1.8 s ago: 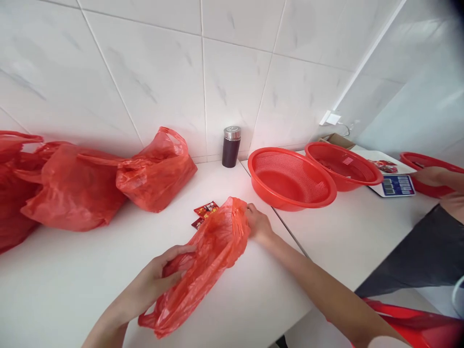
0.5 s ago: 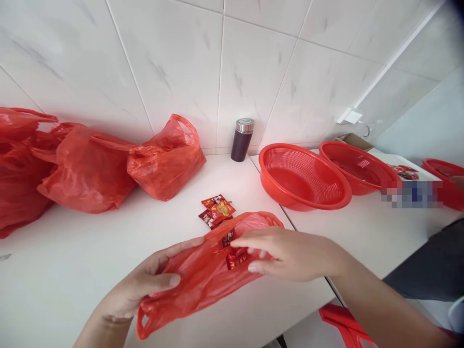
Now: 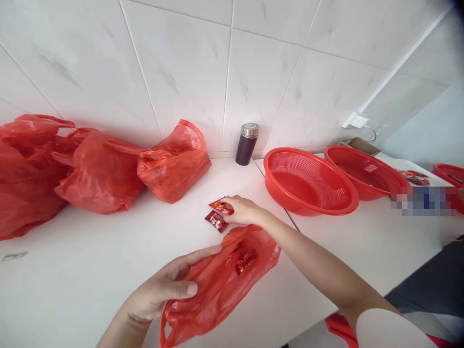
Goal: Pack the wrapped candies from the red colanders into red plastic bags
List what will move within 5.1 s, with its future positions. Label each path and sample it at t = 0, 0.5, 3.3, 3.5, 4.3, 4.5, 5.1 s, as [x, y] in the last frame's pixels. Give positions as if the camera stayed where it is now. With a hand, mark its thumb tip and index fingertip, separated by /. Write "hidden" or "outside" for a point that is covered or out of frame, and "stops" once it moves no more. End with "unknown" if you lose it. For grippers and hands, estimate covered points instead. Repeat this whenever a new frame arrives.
red plastic bag: [218, 280] [215, 271] [195, 266] [187, 264] [212, 243] [209, 243] [210, 228]
orange and red candy packets: [222, 206] [210, 257] hidden hidden hidden hidden hidden
left hand: [197, 290]/[223, 251] [197, 255]/[206, 226] [224, 206]/[227, 194] [203, 176]/[206, 204] [194, 194]/[207, 189] unknown
right hand: [222, 221]/[219, 204] [235, 271]/[211, 257] [227, 149]/[184, 166] [200, 178]/[184, 159] [206, 192]/[200, 197] [229, 191]/[231, 202] [221, 210]/[225, 207]

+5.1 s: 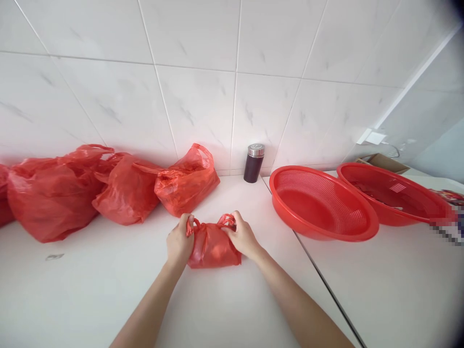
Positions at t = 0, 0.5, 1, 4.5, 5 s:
red plastic colander: [323, 203] [323, 203] [323, 203] [328, 205] [358, 184]
red plastic colander: [394, 193] [394, 193] [394, 193] [381, 161] [301, 216]
left hand: [190, 219]/[194, 224] [200, 218]/[199, 222] [177, 224]/[177, 237] [299, 210]/[290, 199] [215, 208]/[216, 208]
right hand: [225, 227]/[229, 224] [235, 224]/[234, 224] [238, 224]/[247, 233] [436, 210]/[452, 202] [355, 255]/[353, 246]

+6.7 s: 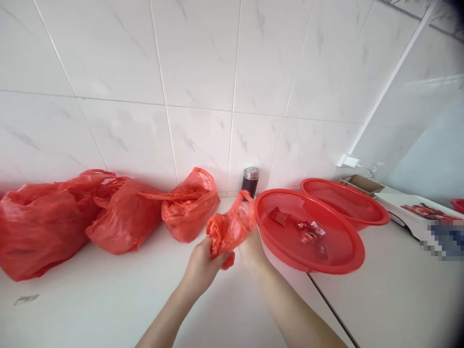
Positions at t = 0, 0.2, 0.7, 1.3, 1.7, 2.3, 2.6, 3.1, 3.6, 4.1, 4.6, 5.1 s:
red plastic bag: [231, 228] [250, 244] [243, 305] [215, 332] [226, 280] [206, 278] [212, 290] [219, 292] [215, 306] [233, 308] [247, 338] hidden
flat red candy packets: [278, 217] [278, 217] [278, 217] [278, 217] [278, 217] [278, 217] [278, 217] [278, 217] [278, 217] [278, 217] [278, 217] [289, 228]
handful of shiny red wrapped candies: [307, 232] [307, 232] [307, 232] [307, 232] [307, 232] [307, 232] [307, 232] [307, 232] [307, 232] [307, 232] [309, 242] [310, 252]
left hand: [226, 247]/[222, 247] [225, 258]/[217, 270] [189, 262]/[187, 246] [185, 271]/[193, 255] [174, 263]/[171, 251] unknown

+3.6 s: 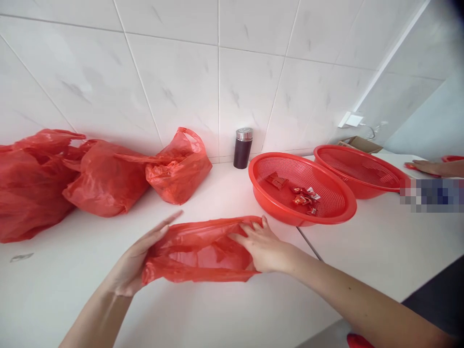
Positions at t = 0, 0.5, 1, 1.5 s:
red plastic bag: [204, 251] [222, 252] [234, 273] hidden
handful of shiny red wrapped candies: [302, 196] [302, 196] [300, 201] [299, 205]
left hand: [173, 228]/[180, 214] [194, 240]/[197, 220] [196, 246]/[195, 227] unknown
right hand: [246, 272]/[229, 234] [244, 257]/[227, 244] unknown

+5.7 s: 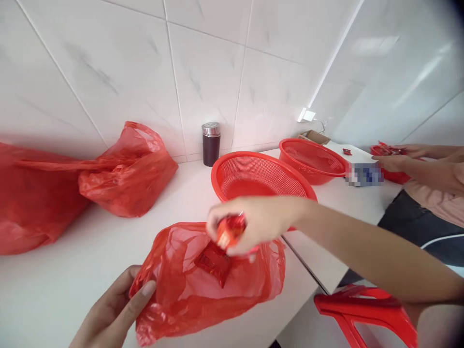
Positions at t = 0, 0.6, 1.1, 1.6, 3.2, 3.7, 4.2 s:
red plastic bag: [209, 282] [184, 279] [185, 278] hidden [164, 289] [82, 318] [101, 266]
handful of shiny red wrapped candies: [231, 230] [172, 266] [172, 266] [172, 266] hidden hidden hidden
red and silver wrapped candies: hidden hidden [262, 215] [216, 202] hidden hidden hidden
left hand: [154, 284]/[155, 278] [110, 288]/[109, 287] [121, 281]/[120, 271] unknown
right hand: [234, 251]/[221, 239] [201, 223]/[197, 214] [271, 228]/[261, 223] [221, 217]/[214, 203] [281, 147]/[274, 134] [184, 88]/[170, 66] [52, 141]/[46, 121]

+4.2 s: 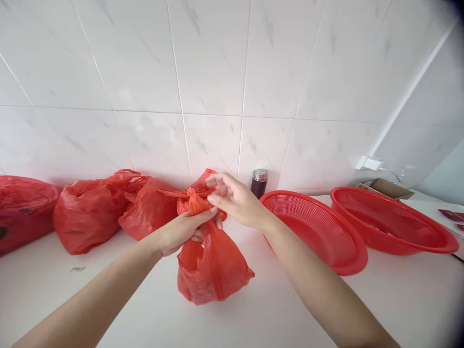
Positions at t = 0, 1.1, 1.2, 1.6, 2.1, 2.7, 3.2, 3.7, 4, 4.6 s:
red plastic bag: [212, 263] [205, 255] [201, 253] [203, 246] [213, 257] [212, 258] [214, 258] [212, 257] [209, 261] [149, 290]
left hand: [220, 209]/[223, 226] [196, 227]/[201, 231] [182, 234]/[189, 238] [177, 249]/[184, 246] [193, 243]/[190, 263] [194, 250]/[187, 273] [196, 248]/[192, 263] unknown
right hand: [207, 201]/[205, 190] [221, 210]/[221, 222] [227, 205]/[225, 216] [230, 214]/[228, 220] [228, 220]/[228, 224] [232, 230]/[233, 232] [230, 235]/[231, 239] [242, 226]/[242, 229] [238, 226]/[240, 231] [234, 229]/[238, 231]

